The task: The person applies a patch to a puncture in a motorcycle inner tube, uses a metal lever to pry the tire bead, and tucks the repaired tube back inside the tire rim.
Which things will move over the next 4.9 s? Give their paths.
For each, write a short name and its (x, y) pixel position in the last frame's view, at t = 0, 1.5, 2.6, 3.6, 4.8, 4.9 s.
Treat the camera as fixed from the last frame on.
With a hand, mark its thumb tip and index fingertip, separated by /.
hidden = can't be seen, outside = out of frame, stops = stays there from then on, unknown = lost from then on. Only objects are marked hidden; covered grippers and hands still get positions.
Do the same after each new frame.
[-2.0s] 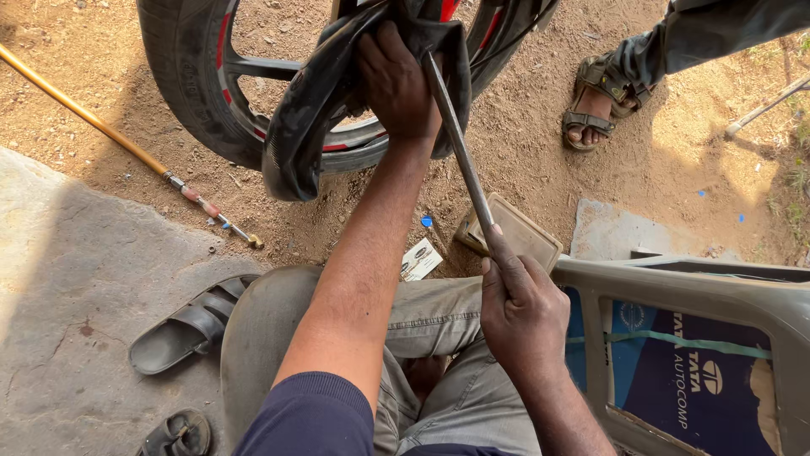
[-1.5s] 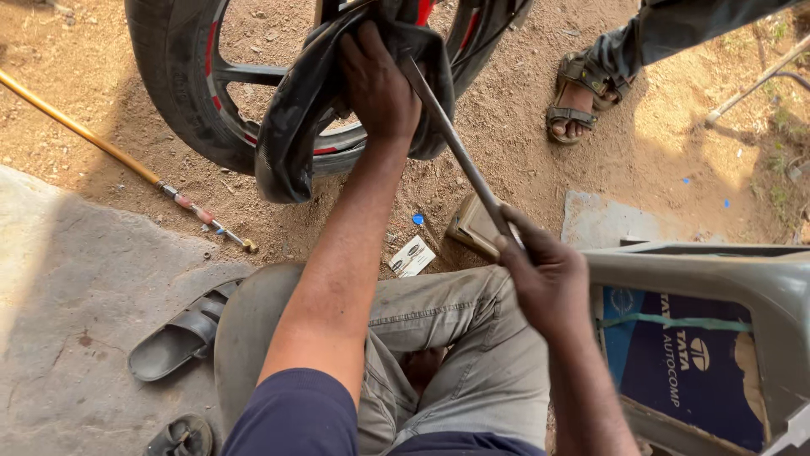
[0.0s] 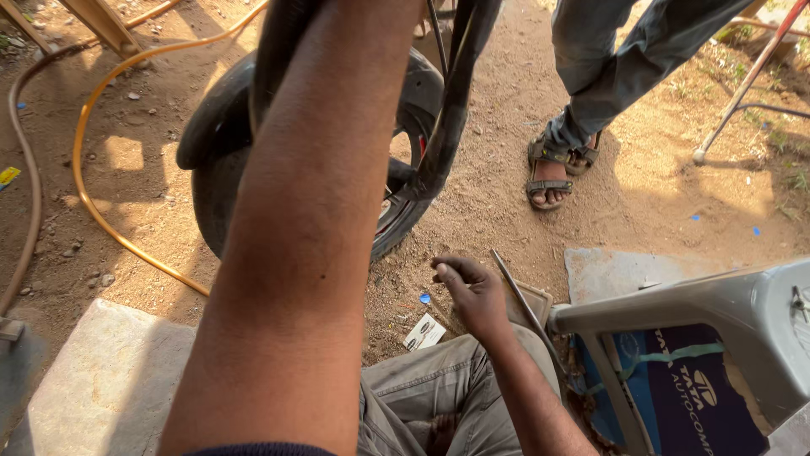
black inner tube: (285, 44) (302, 112) stops
motorcycle wheel with tire: (386, 190) (386, 190) (298, 175) (226, 162) (280, 162) (277, 164)
left hand: (462, 28)/(445, 21) (192, 218)/(208, 214) (324, 182)/(329, 205) (227, 185)/(187, 173) (221, 202)/(143, 171) (223, 201)/(144, 170)
right hand: (442, 270)/(438, 260) (318, 222)/(318, 215) (400, 91)/(365, 89) (346, 39)/(329, 49) (223, 233)/(217, 224) (221, 223)/(218, 220)

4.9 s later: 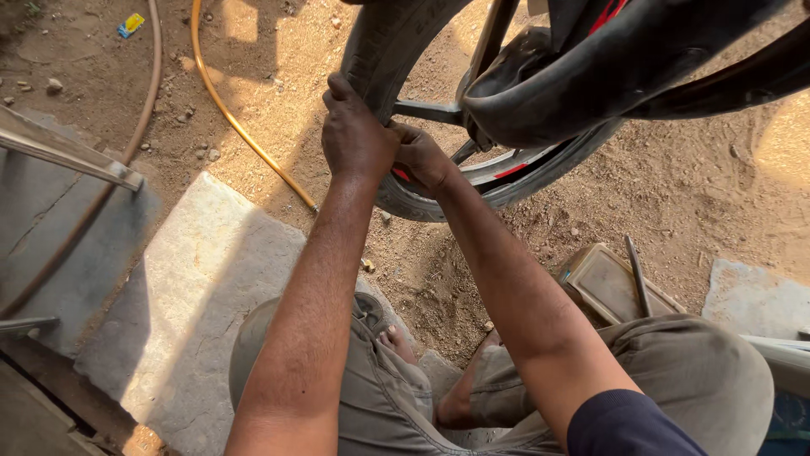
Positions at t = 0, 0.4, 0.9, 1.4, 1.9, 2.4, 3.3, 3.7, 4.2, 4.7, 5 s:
motorcycle wheel with tire: (481, 108) (468, 100) (467, 97) (465, 94) (473, 96) (477, 98) (471, 90) (488, 112) (477, 101) (502, 110) (499, 111)
long black rubber strip: hidden hidden hidden hidden hidden hidden (460, 168) (461, 192) (437, 337) (513, 336) (516, 319)
left hand: (396, 129)/(336, 78) (388, 114)/(324, 63) (390, 114)/(318, 62) (393, 113)/(323, 64) (393, 110)/(322, 66) (392, 108)/(322, 63) (382, 103)/(317, 61) (408, 132)/(338, 82) (386, 88)/(333, 53) (417, 99)/(343, 62) (413, 110)/(337, 82)
right hand: (382, 149)/(378, 143) (423, 227)/(436, 211) (387, 175)/(386, 165) (382, 196)/(385, 186) (403, 202)/(406, 187) (475, 181)/(494, 189) (503, 160)/(501, 160) (493, 191)/(493, 193) (446, 306)/(439, 313) (477, 255)/(499, 229) (432, 217)/(439, 185)

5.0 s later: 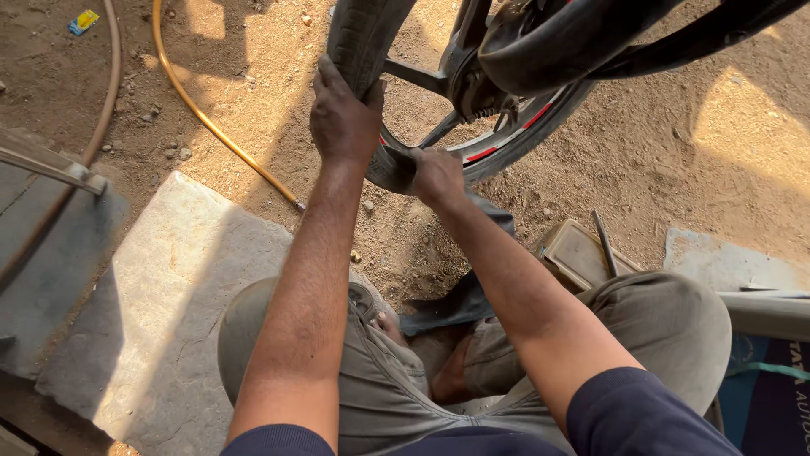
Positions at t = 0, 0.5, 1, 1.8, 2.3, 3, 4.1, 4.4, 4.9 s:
motorcycle wheel with tire: (462, 76) (441, 73) (442, 70) (435, 74) (437, 74) (446, 64) (435, 83) stops
long black rubber strip: (487, 253) (582, 252) (558, 189) (597, 172) (620, 158) stops
short black rubber piece: hidden hidden hidden hidden hidden (444, 155) (426, 172) (433, 157) (451, 232)
left hand: (384, 81)/(312, 54) (369, 154)/(328, 143) (364, 97)/(296, 83) (351, 90)/(290, 55) (357, 98)/(299, 54) (365, 79)/(300, 36) (408, 180)/(373, 186) stops
right hand: (407, 189)/(411, 159) (584, 188)/(603, 199) (486, 170)/(487, 137) (625, 171)/(612, 170) (350, 151)/(345, 143) (390, 192)/(418, 180) (460, 188)/(445, 172) (464, 159)/(459, 147) (468, 193)/(468, 183)

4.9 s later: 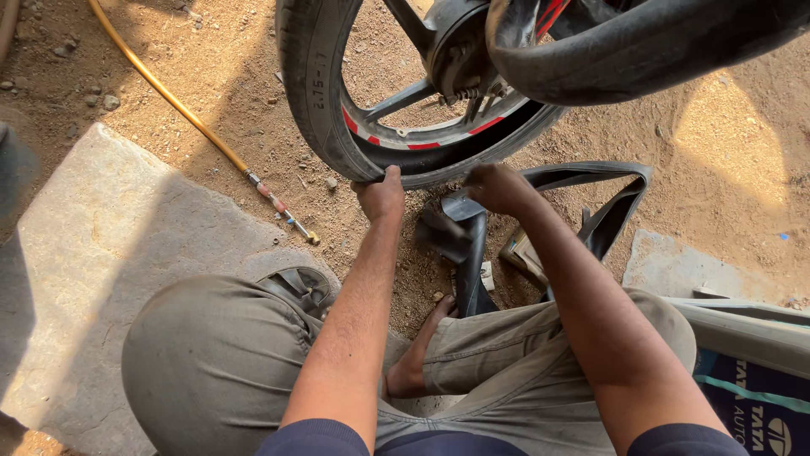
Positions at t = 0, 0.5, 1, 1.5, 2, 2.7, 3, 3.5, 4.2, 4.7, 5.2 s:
motorcycle wheel with tire: (437, 57) (444, 51) (457, 57) (470, 46) (465, 53) (466, 71) (450, 87) (436, 79) (426, 60) (459, 64) (449, 44)
left hand: (393, 171)/(357, 176) (403, 169)/(368, 175) (361, 133)/(314, 134) (314, 60)/(320, 64) (322, 47)/(319, 67) (275, 120)/(312, 131) (366, 173)/(388, 162) (345, 159)/(354, 149) (333, 183)/(357, 159) (272, 180)/(314, 174) (335, 73)/(352, 92)
right hand: (464, 195)/(464, 182) (369, 64)/(331, 76) (388, 201)/(404, 176) (352, 96)/(341, 104) (353, 168)/(356, 151) (388, 219)/(403, 197) (381, 196)/(388, 161) (408, 207)/(415, 170) (356, 189)/(355, 134) (378, 204)/(377, 184) (412, 78)/(370, 58)

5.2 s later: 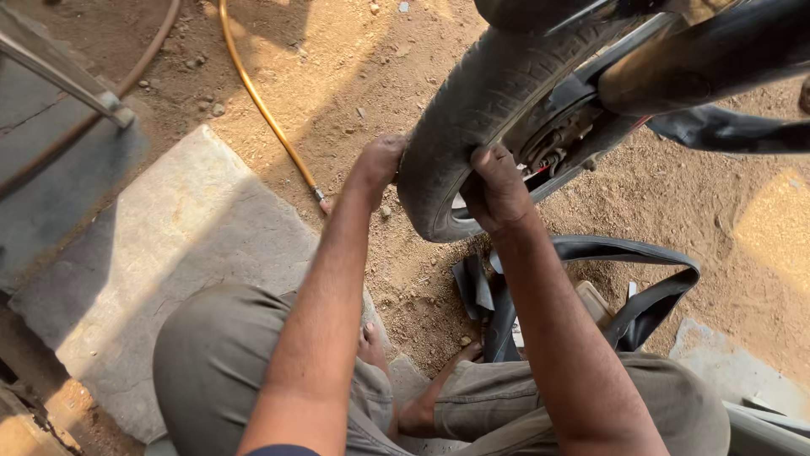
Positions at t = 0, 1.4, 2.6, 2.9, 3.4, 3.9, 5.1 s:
motorcycle wheel with tire: (519, 127) (502, 134) (508, 130) (504, 123) (511, 129) (498, 128) (510, 134)
left hand: (409, 131)/(420, 149) (411, 98)/(408, 134) (434, 127)/(424, 150) (427, 103)/(419, 135) (435, 124)/(428, 144) (437, 123)/(424, 148) (434, 135)/(422, 167)
right hand: (485, 153)/(448, 128) (437, 249)/(438, 237) (455, 199)/(437, 182) (441, 236)/(439, 223) (477, 145)/(452, 136) (509, 171)/(469, 131) (446, 247)/(439, 217)

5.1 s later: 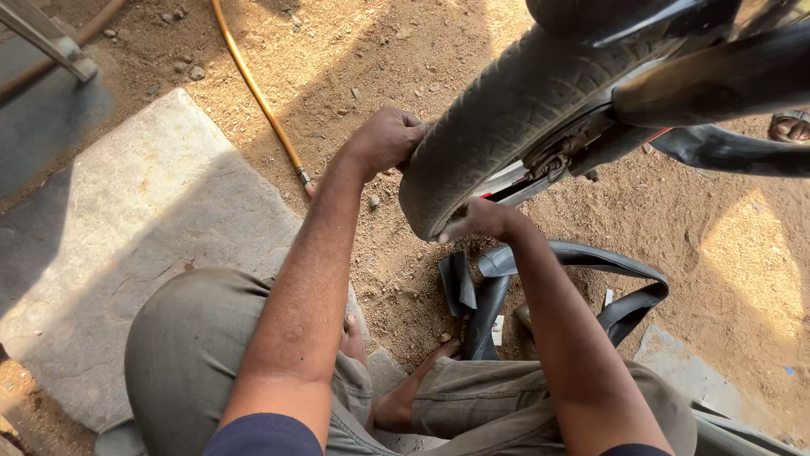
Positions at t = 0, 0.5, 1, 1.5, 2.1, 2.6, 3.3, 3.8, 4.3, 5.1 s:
motorcycle wheel with tire: (519, 133) (530, 132) (536, 147) (621, 186) (621, 186) (621, 186) (621, 186) (621, 186) (567, 148) (543, 132)
long black rubber strip: (639, 272) (639, 272) (643, 276) (626, 293) (555, 271) (469, 255) (465, 214) (456, 234) (470, 206) (467, 199)
left hand: (437, 125)/(420, 157) (428, 125)/(421, 151) (389, 74)/(398, 101) (418, 41)/(408, 66) (554, 219)/(540, 210) (528, 113)/(522, 129) (514, 97)/(530, 90) (549, 145)/(543, 138) (469, 122)/(406, 53) (440, 114)/(391, 63)
right hand: (435, 242)/(428, 211) (481, 189)/(433, 162) (514, 257)/(516, 242) (520, 243)/(508, 238) (606, 197)/(578, 195) (462, 261)/(475, 209) (429, 236)/(448, 209) (485, 209)/(471, 220) (506, 172)/(496, 165) (496, 106)/(477, 103)

